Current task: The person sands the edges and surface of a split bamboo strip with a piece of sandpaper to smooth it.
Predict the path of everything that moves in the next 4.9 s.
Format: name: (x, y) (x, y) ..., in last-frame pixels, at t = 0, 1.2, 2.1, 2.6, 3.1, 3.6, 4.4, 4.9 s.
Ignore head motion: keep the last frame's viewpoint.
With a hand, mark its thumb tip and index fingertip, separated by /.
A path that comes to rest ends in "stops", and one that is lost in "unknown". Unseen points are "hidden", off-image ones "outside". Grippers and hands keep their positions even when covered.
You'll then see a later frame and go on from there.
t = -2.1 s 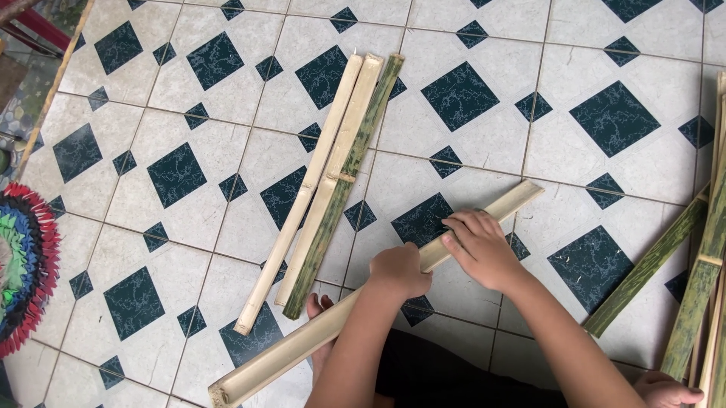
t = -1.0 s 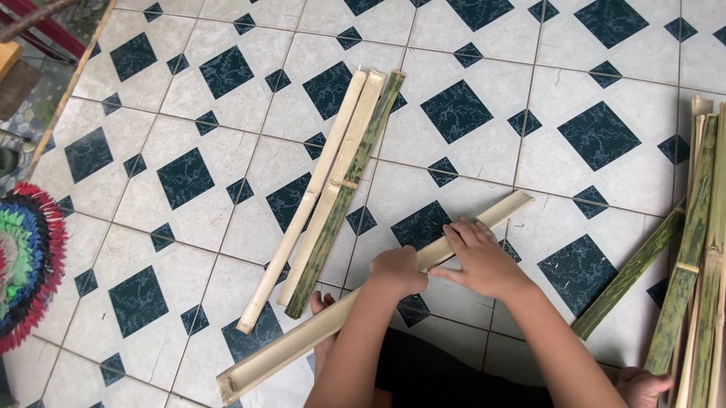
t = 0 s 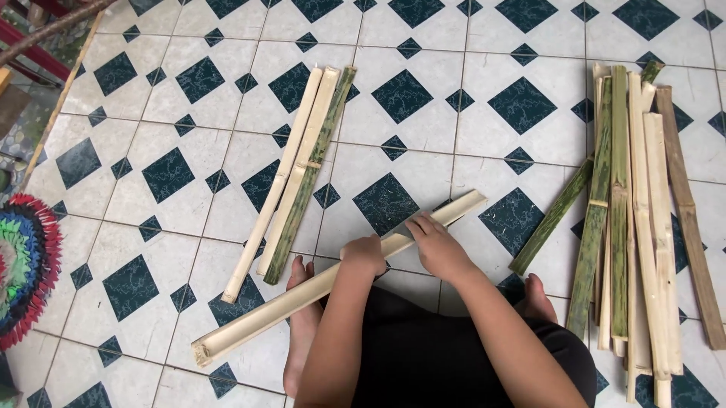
pale split bamboo strip: (346, 272) (351, 215) (381, 202) (381, 206) (367, 207) (354, 215) (367, 258) (360, 250)
gray sandpaper piece: (416, 224) (429, 187) (454, 174) (426, 197) (412, 194) (412, 204) (405, 216) (427, 199)
left hand: (375, 265)/(372, 240) (367, 214)/(377, 189) (354, 205)/(365, 193) (364, 205)/(376, 189) (361, 203)/(372, 190) (365, 217)/(372, 202) (398, 244)/(384, 238) (400, 238)/(378, 237)
right hand: (425, 244)/(409, 223) (417, 210)/(421, 176) (455, 186)/(442, 165) (423, 210)/(414, 192) (418, 201)/(403, 184) (427, 231)/(410, 199) (419, 225)/(392, 211) (439, 222)/(418, 197)

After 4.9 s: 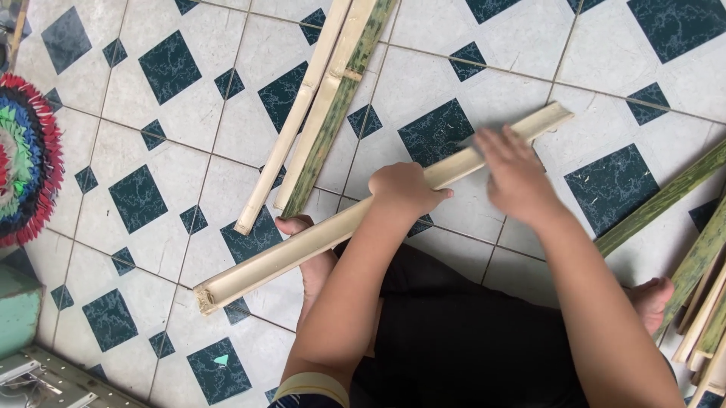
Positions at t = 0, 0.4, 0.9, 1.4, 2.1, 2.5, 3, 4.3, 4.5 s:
gray sandpaper piece: (490, 143) (461, 163) (497, 148) (458, 168) (450, 171) (470, 161) (499, 154) (488, 158) (458, 169)
left hand: (442, 192)/(413, 184) (427, 194)/(409, 185) (439, 198)/(412, 182) (436, 192)/(414, 188) (436, 197)/(413, 189) (430, 199)/(410, 188) stops
right hand: (500, 177)/(476, 138) (471, 201)/(443, 159) (501, 184)/(481, 144) (471, 201)/(439, 163) (484, 202)/(437, 168) (492, 197)/(453, 160) (505, 188)/(476, 151) (500, 190)/(464, 155) (484, 196)/(442, 163)

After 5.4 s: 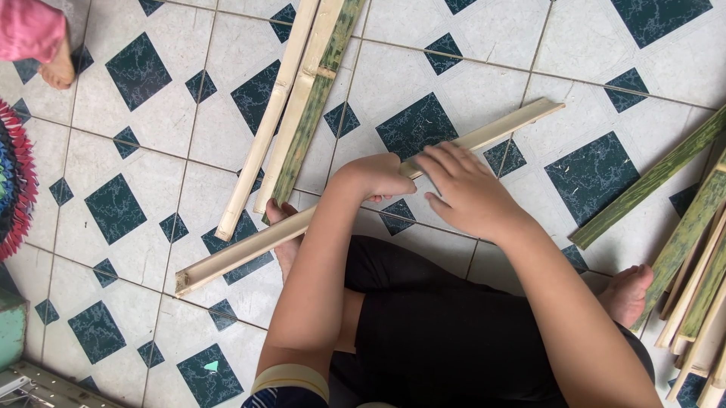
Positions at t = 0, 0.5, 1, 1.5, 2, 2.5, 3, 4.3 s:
gray sandpaper piece: (436, 164) (458, 150) (438, 166) (458, 147) (444, 162) (449, 153) (441, 155) (448, 163)
right hand: (430, 196)/(421, 157) (455, 176)/(445, 139) (433, 191)/(426, 150) (458, 176)/(449, 138) (439, 202)/(436, 152) (446, 185)/(440, 143) (443, 185)/(431, 147) (446, 186)/(430, 145)

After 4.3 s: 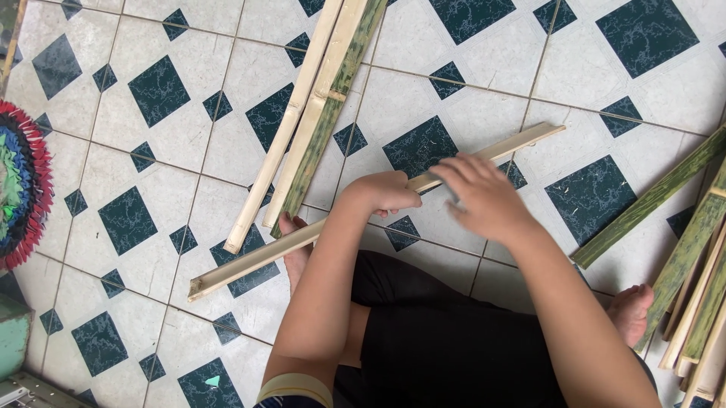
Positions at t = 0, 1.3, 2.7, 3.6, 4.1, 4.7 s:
gray sandpaper piece: (454, 184) (453, 179) (471, 167) (450, 180) (457, 174) (456, 175)
right hand: (452, 204)/(437, 166) (456, 193)/(434, 165) (468, 191)/(460, 156) (447, 198)/(430, 162) (450, 202)/(439, 163) (443, 205)/(439, 159)

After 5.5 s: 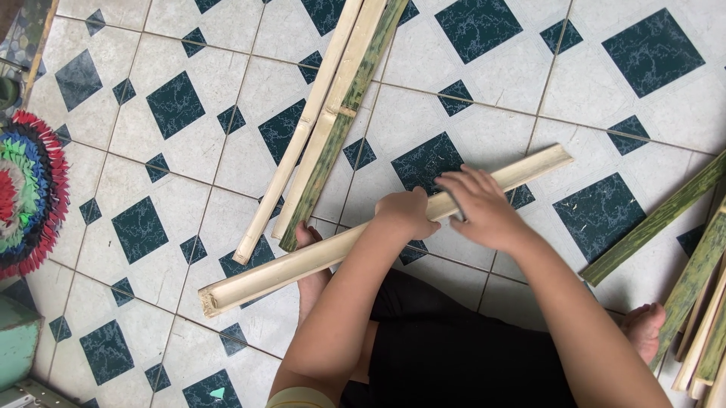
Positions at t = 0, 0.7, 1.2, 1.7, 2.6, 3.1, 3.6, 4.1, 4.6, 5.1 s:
gray sandpaper piece: (458, 198) (472, 191) (457, 199) (483, 186) (470, 197) (464, 198) (482, 191) (460, 202) (482, 192) (466, 200)
right hand: (453, 218)/(440, 178) (462, 213)/(456, 172) (446, 226)/(443, 184) (476, 210)/(473, 173) (463, 210)/(451, 182) (451, 218)/(444, 188) (470, 206)/(469, 178) (446, 223)/(442, 189) (470, 206)/(468, 175) (458, 211)/(446, 186)

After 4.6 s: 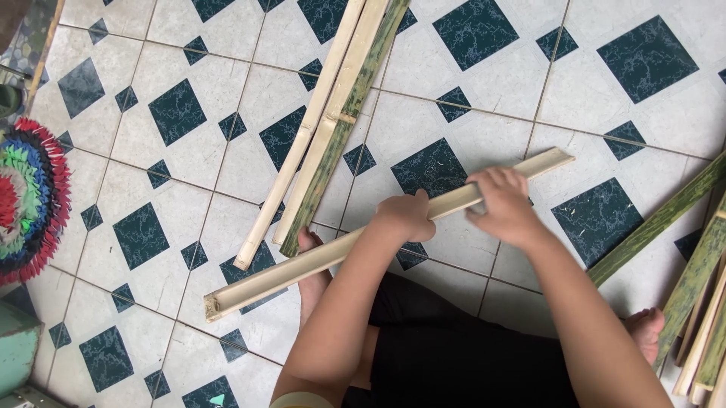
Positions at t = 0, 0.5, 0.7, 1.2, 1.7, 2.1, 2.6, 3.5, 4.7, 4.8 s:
gray sandpaper piece: (481, 197) (466, 205) (468, 211) (493, 182) (487, 184) (480, 190) (484, 186) (478, 182) (461, 233) (461, 236)
left hand: (421, 225)/(416, 201) (421, 224)/(416, 201) (426, 231)/(420, 207) (425, 228)/(419, 208) (418, 227)/(418, 218) (423, 230)/(419, 206) (421, 231)/(418, 206) (423, 232)/(418, 207) (443, 230)/(422, 226) (436, 229)/(422, 219)
right hand: (470, 211)/(467, 180) (457, 215)/(446, 191) (464, 227)/(451, 200) (515, 176)/(491, 157) (511, 174)/(499, 147) (504, 171)/(496, 144) (509, 163)/(503, 134) (507, 181)/(508, 153) (574, 201)/(464, 153) (580, 201)/(464, 155)

